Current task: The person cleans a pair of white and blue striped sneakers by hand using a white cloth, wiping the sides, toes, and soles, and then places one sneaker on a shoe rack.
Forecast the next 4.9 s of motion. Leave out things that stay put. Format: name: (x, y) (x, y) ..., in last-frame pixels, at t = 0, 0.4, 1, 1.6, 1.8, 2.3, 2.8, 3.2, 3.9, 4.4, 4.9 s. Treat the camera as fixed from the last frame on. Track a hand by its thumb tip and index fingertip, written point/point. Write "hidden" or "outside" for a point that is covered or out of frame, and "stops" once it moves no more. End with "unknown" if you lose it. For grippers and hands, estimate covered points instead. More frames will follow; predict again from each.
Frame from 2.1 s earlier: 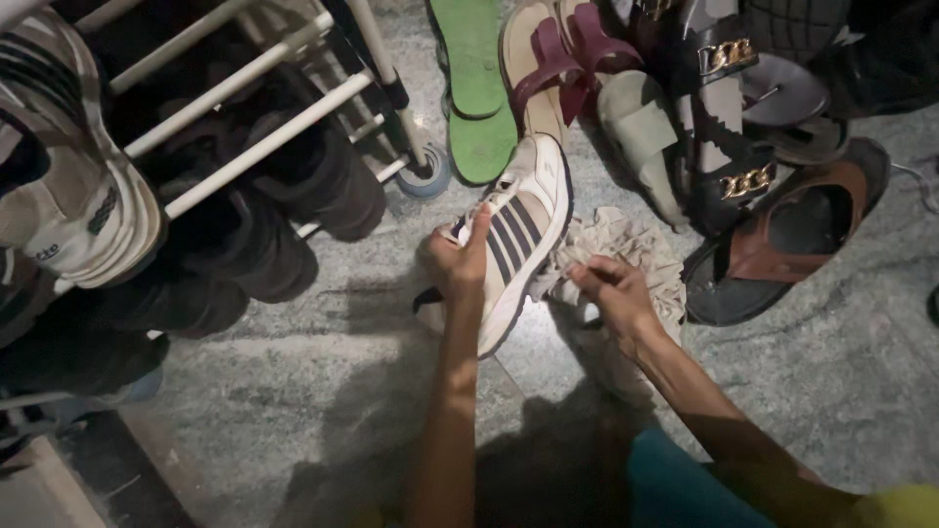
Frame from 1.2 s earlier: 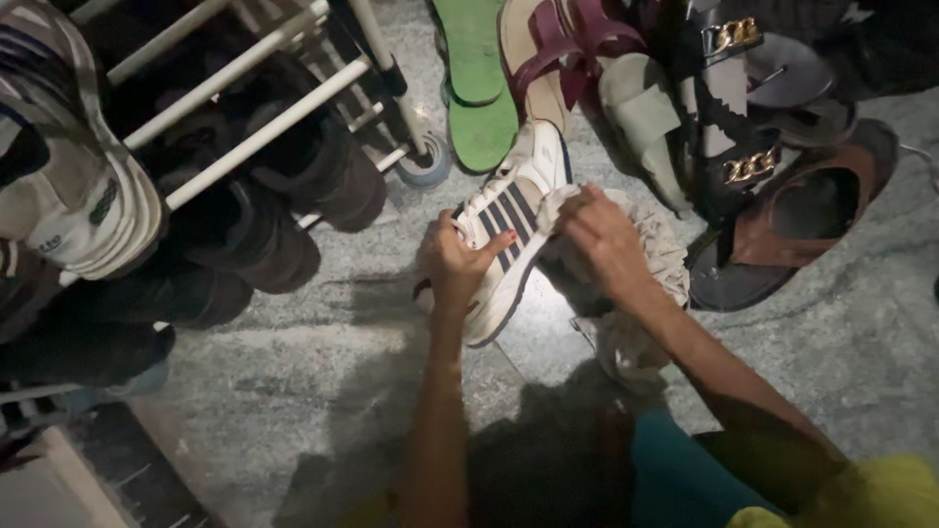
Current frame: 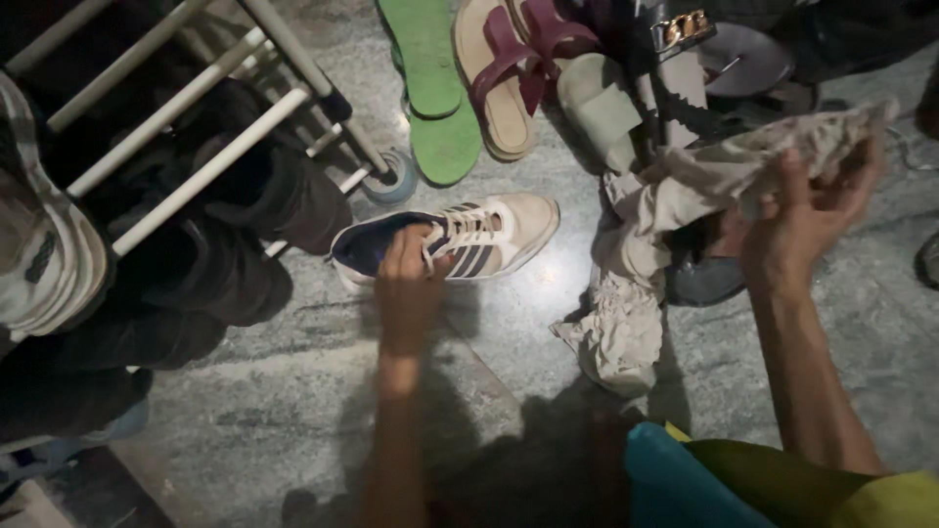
crumpled white cloth: (653, 235) (602, 275) (607, 273) (604, 270) (606, 273) (604, 277) (605, 275) (598, 280) (676, 245) (652, 278) (645, 283)
left hand: (456, 251)/(433, 228) (542, 248)/(496, 181) (532, 250)/(491, 185) (528, 246)/(494, 185) (533, 250)/(495, 192) (527, 244)/(488, 191) (528, 239)/(489, 190) (524, 246)/(493, 193) (557, 278)/(532, 216) (565, 268)/(532, 218) (564, 263)/(531, 218)
right hand: (780, 171)/(861, 140) (563, 241)/(585, 218) (544, 242)/(547, 233) (542, 233)/(547, 224) (554, 208)/(557, 201) (552, 197)/(555, 192) (550, 200)/(552, 197) (541, 249)/(543, 242) (898, 121)/(873, 110) (573, 251)/(578, 250) (571, 236)/(564, 239)

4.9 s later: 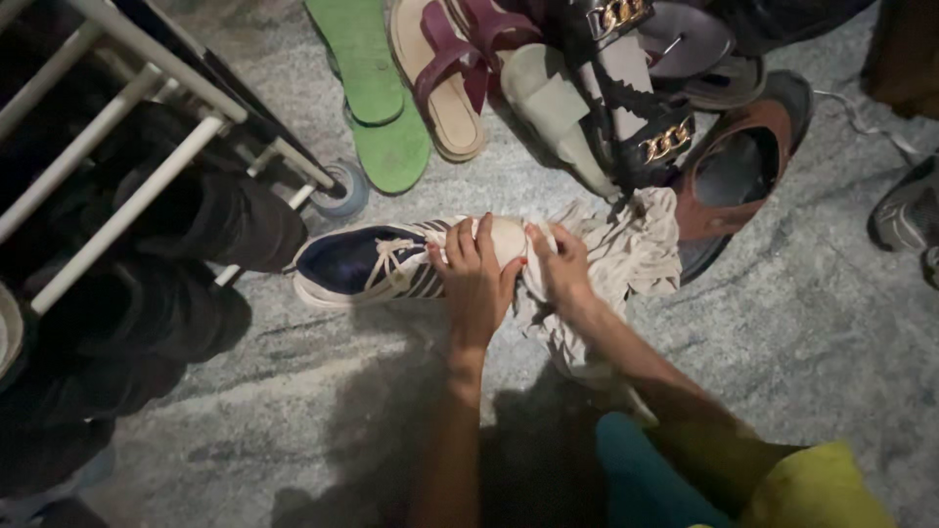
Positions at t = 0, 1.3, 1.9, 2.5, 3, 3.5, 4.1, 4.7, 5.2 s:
white sneaker with blue stripes: (414, 261) (411, 253) (400, 267) (408, 279) (444, 258) (444, 215) (434, 229) (452, 234) (440, 237)
crumpled white cloth: (609, 271) (601, 297) (589, 290) (591, 304) (605, 297) (592, 296) (591, 298) (594, 310) (598, 323)
left hand: (524, 260)/(486, 217) (518, 264)/(491, 227) (497, 291)/(485, 281) (473, 268)/(397, 264) (469, 252)/(441, 255) (473, 236)/(456, 250) (486, 270)/(443, 246) (514, 268)/(501, 249) (490, 257)/(471, 237)
right hand: (531, 230)/(526, 233) (559, 283)/(549, 281) (513, 279)/(506, 271) (558, 254)/(552, 243) (620, 212)/(596, 204) (549, 311)/(554, 306) (549, 302)/(561, 295) (559, 275)/(561, 257) (567, 262)/(561, 243)

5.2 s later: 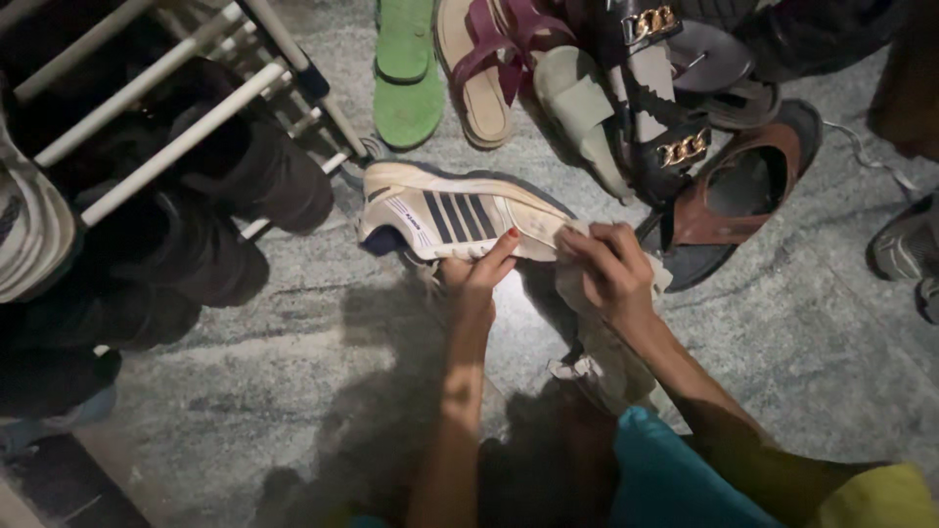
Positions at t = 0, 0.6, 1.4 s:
white sneaker with blue stripes: (465, 214) (471, 260) (477, 266)
crumpled white cloth: (609, 308) (607, 302) (592, 271)
left hand: (512, 238)/(494, 218) (519, 255)/(514, 249) (548, 294)/(514, 233)
right hand: (585, 250)/(582, 229) (590, 213)/(590, 206) (547, 189)/(552, 158)

